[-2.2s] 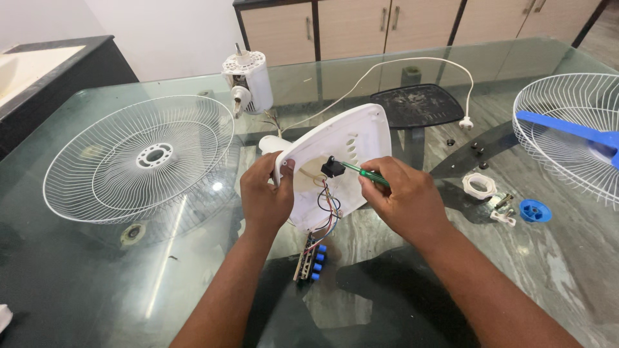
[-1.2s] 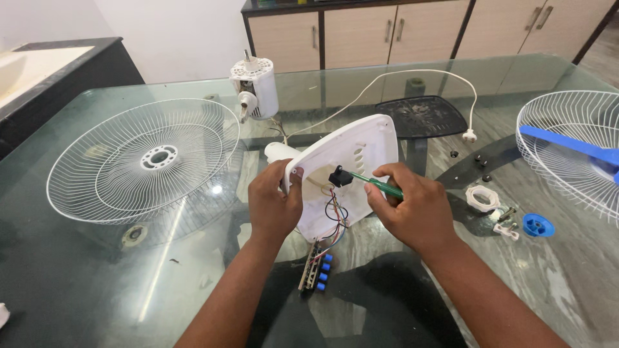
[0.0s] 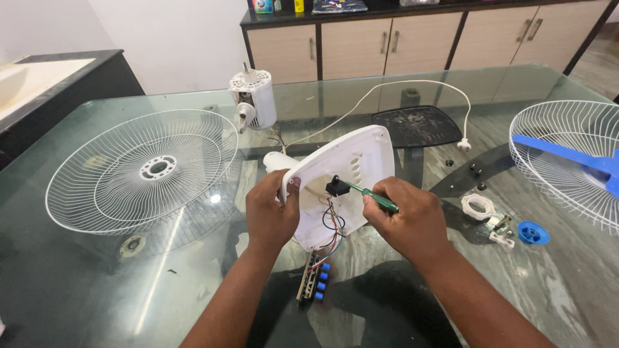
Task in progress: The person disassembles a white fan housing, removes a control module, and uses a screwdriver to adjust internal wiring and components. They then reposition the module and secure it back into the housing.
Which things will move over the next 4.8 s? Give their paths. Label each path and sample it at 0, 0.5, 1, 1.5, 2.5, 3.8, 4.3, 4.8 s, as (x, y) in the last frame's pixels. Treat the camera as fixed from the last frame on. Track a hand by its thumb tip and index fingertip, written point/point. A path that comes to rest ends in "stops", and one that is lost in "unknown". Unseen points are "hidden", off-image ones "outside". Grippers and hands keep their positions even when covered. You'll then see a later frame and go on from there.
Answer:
right hand: (367, 198)/(377, 193) (368, 198)/(377, 190) (366, 198)/(374, 186) (367, 196)/(375, 185) (370, 198)/(370, 188) stops

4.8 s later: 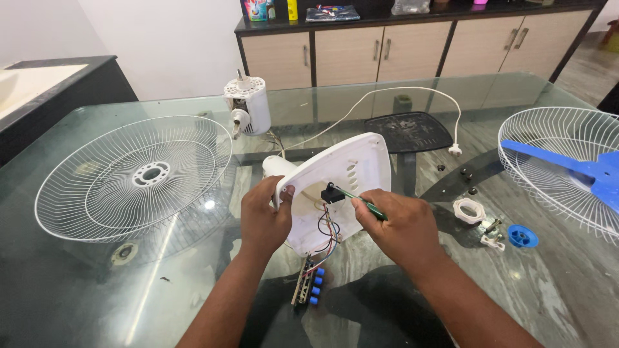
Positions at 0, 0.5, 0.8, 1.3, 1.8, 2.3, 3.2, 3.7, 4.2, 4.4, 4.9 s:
left hand: (290, 188)/(287, 183) (289, 188)/(287, 183) (291, 188)/(288, 182) (292, 190)/(289, 183) (298, 197)/(296, 187) (294, 203)/(295, 187) (293, 210)/(296, 186) (293, 213)/(300, 177) stops
right hand: (355, 205)/(360, 197) (354, 204)/(365, 203) (356, 205)/(363, 196) (356, 207)/(363, 196) (362, 200)/(365, 190) (364, 199)/(369, 188) (363, 203)/(368, 197) stops

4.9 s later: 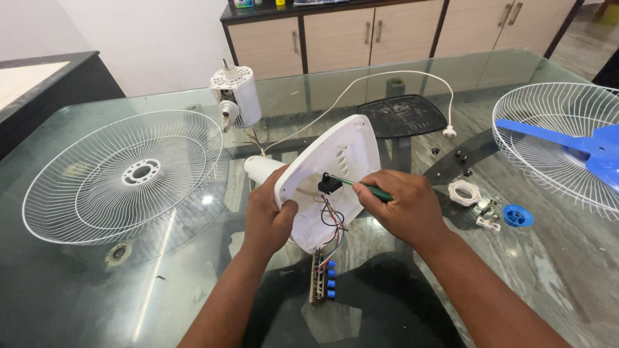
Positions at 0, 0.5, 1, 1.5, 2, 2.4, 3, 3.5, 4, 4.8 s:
white plastic fan base: (328, 180) (327, 181) (329, 179) (326, 180) (324, 177) (317, 177) (309, 173) (307, 173) (311, 168) (311, 168)
green screwdriver: (363, 187) (359, 187) (360, 186) (360, 187) (356, 186) (343, 190) (306, 244) (331, 226) (374, 185) (368, 181)
switch module with blue buttons: (322, 277) (322, 277) (322, 277) (322, 277) (322, 277) (322, 277) (300, 273) (319, 266) (359, 226) (340, 203)
left hand: (289, 205)/(294, 168) (287, 208)/(295, 170) (288, 207)/(295, 169) (287, 208)/(294, 169) (281, 203)/(289, 167) (268, 193)/(268, 168) (261, 181)/(252, 160) (259, 182)/(241, 154) (333, 209)/(330, 187) (346, 212)/(327, 176)
right hand: (357, 190)/(363, 187) (354, 189)/(362, 186) (357, 188)/(365, 179) (356, 190)/(359, 186) (355, 187)/(354, 180) (356, 213)/(335, 211) (293, 303)/(304, 254) (333, 260)/(327, 236) (365, 210)/(360, 187) (354, 214)/(350, 183)

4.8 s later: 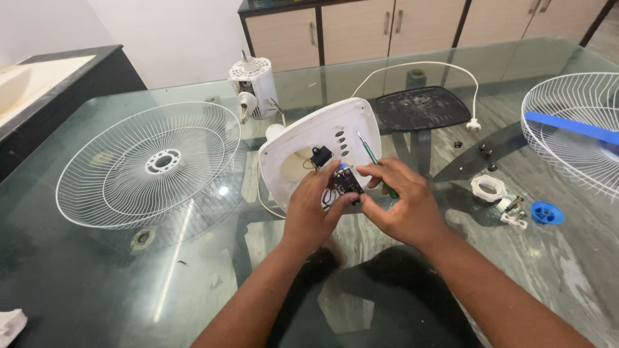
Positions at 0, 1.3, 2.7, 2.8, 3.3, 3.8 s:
white plastic fan base: (319, 155) (319, 155) (319, 155) (319, 155) (321, 152) (329, 139)
green screwdriver: (378, 165) (382, 174) (387, 166) (386, 162) (381, 156) (378, 76)
switch module with blue buttons: (346, 183) (362, 172) (365, 165) (366, 162) (364, 151) (358, 85)
left hand: (356, 197)/(337, 160) (344, 195)/(348, 168) (329, 180)/(330, 164) (322, 170)/(324, 154) (342, 116)/(323, 103) (296, 89)/(294, 98)
right hand: (364, 199)/(359, 167) (350, 189)/(367, 165) (362, 178)/(375, 159) (363, 174)/(375, 154) (365, 163)/(369, 143) (368, 102)/(363, 78)

